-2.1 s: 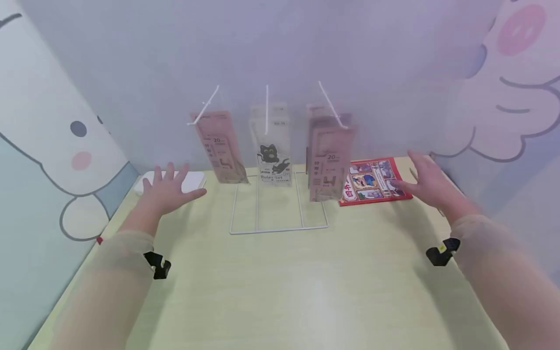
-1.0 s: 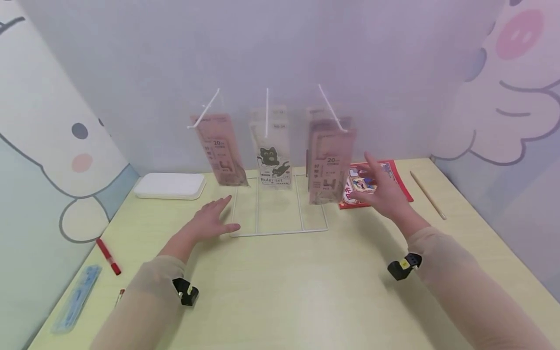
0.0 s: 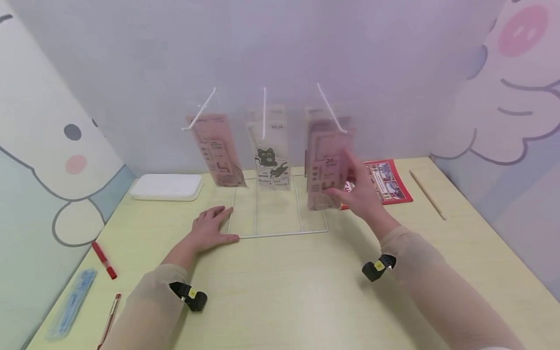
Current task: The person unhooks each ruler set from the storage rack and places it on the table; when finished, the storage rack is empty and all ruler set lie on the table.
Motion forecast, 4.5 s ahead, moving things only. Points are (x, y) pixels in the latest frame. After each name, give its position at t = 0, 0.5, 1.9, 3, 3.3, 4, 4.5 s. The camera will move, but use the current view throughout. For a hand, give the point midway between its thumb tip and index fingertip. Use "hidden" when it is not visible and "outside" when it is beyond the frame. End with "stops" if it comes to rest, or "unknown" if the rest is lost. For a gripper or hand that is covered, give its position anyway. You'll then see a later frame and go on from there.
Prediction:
pink ruler set packet: (327, 170) (343, 181) (402, 211) (434, 242) (455, 246) (485, 254) (487, 257)
right hand: (335, 168) (348, 170) (407, 193) (435, 221) (457, 225) (486, 235) (490, 238)

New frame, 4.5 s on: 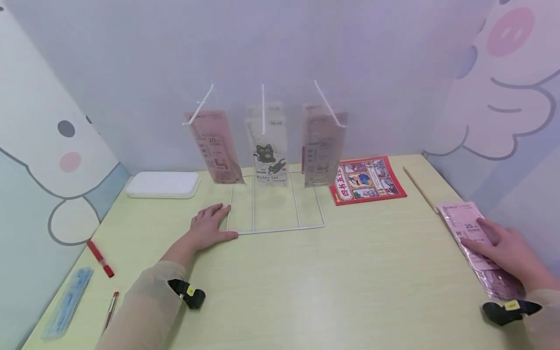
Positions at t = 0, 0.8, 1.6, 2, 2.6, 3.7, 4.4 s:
purple ruler set packet: (322, 151) (322, 151) (322, 151) (322, 151) (322, 151) (346, 166) (363, 178)
right hand: (480, 231) (480, 232) (443, 196) (375, 168) (334, 159) (357, 155) (375, 164)

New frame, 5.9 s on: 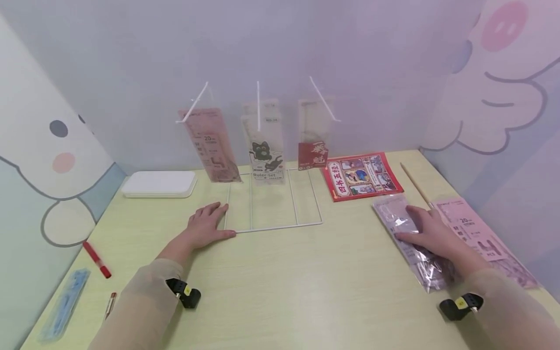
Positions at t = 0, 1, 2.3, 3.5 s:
purple ruler set packet: (411, 241) (418, 245) (428, 243) hidden
right hand: (406, 222) (404, 226) (408, 210) (325, 142)

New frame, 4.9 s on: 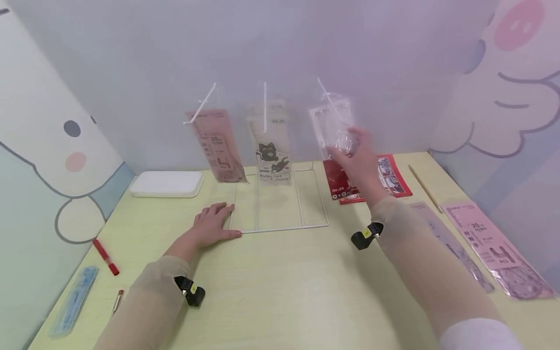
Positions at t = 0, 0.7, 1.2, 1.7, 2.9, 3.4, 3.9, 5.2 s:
red and white ruler set packet: (337, 151) (349, 160) (362, 167) (378, 173) (386, 223) (391, 242) (397, 255) (398, 278)
right hand: (341, 135) (354, 147) (365, 154) (376, 156) (380, 197) (383, 219) (388, 235) (326, 184)

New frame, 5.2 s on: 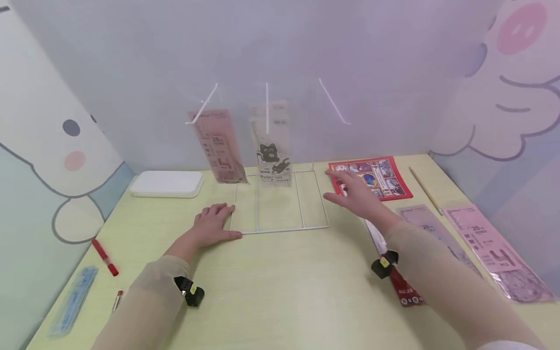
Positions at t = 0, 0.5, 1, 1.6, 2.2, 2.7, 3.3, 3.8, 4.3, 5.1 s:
white ruler set packet with black cat: (272, 154) (272, 154) (278, 155) (290, 159) (297, 169) (299, 174) (319, 198) (345, 219) (360, 240) (363, 259)
right hand: (327, 185) (287, 168) (283, 161) (297, 155) (304, 165) (307, 170) (320, 186) (346, 201) (361, 220) (362, 244)

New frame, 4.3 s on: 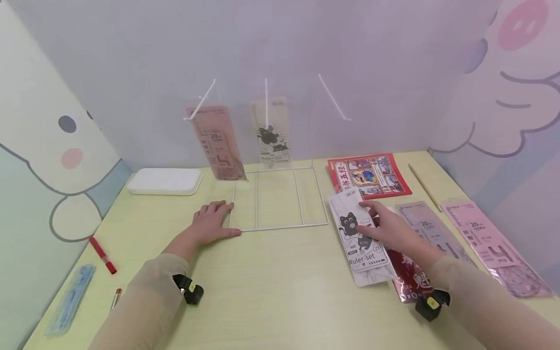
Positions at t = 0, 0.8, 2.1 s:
white ruler set packet with black cat: (360, 236) (363, 256) (363, 257)
right hand: (361, 217) (361, 241) (310, 173)

